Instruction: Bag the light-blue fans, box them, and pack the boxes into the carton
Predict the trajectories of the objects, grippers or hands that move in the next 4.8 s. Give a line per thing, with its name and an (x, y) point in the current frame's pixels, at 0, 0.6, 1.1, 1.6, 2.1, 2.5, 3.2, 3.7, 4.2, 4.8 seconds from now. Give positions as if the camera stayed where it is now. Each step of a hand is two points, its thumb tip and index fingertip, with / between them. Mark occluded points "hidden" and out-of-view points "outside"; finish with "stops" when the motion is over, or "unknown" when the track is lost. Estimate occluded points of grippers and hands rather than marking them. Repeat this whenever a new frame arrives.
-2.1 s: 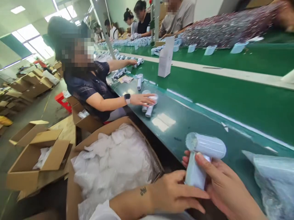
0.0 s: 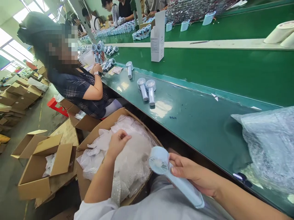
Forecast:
light-blue handheld fan: (175, 175) (168, 186) (187, 185) (180, 184) (170, 178) (177, 177) (166, 186) (221, 209) (234, 138) (232, 134)
bubble-wrap bag: hidden hidden hidden (145, 156) (144, 163) (149, 153) (174, 176) (230, 212) (238, 145) (233, 138)
left hand: (130, 136)/(127, 136) (152, 164)/(146, 163) (141, 143)/(138, 143) (149, 146)/(151, 148) (148, 156)/(146, 157) (158, 184)/(164, 187) (166, 177)/(161, 175) outside (148, 145)/(149, 145) (144, 149)/(146, 147)
right hand: (171, 169)/(160, 161) (169, 193)/(150, 167) (184, 182)/(178, 175) (181, 185)/(169, 169) (168, 183)/(162, 169) (173, 176)/(173, 166) (196, 203)/(199, 192) (239, 173)/(221, 187) (227, 133)/(230, 113) (159, 97)/(161, 92)

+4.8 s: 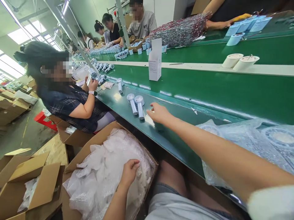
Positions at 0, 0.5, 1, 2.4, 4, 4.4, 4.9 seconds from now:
light-blue handheld fan: (140, 106) (151, 110) (155, 199) (179, 208) hidden hidden hidden
bubble-wrap bag: hidden (126, 164) (134, 178) (159, 188) hidden hidden hidden
left hand: (138, 165)/(140, 163) (131, 156)/(130, 159) (139, 169)/(138, 173) (166, 201)/(168, 208) unknown
right hand: (148, 112)/(149, 108) (150, 111)/(148, 111) (158, 204)/(142, 173) (167, 200)/(168, 175) unknown

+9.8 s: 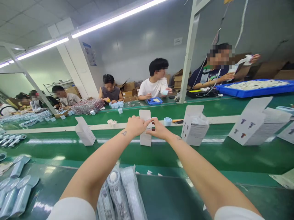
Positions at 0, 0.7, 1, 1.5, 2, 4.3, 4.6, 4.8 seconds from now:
bubble-wrapped light-blue fan: (132, 193) (136, 193) (74, 137) (83, 121) (107, 125) hidden hidden hidden
white product box: (146, 133) (156, 128) stops
left hand: (148, 120)/(142, 123) (132, 195)/(141, 189) (69, 135)/(68, 133) (77, 122)/(79, 119) (108, 126)/(111, 122) unknown
right hand: (147, 132)/(149, 122) (132, 129)/(131, 127) (97, 136)/(95, 125) (98, 136)/(99, 125) (111, 136)/(113, 125) unknown

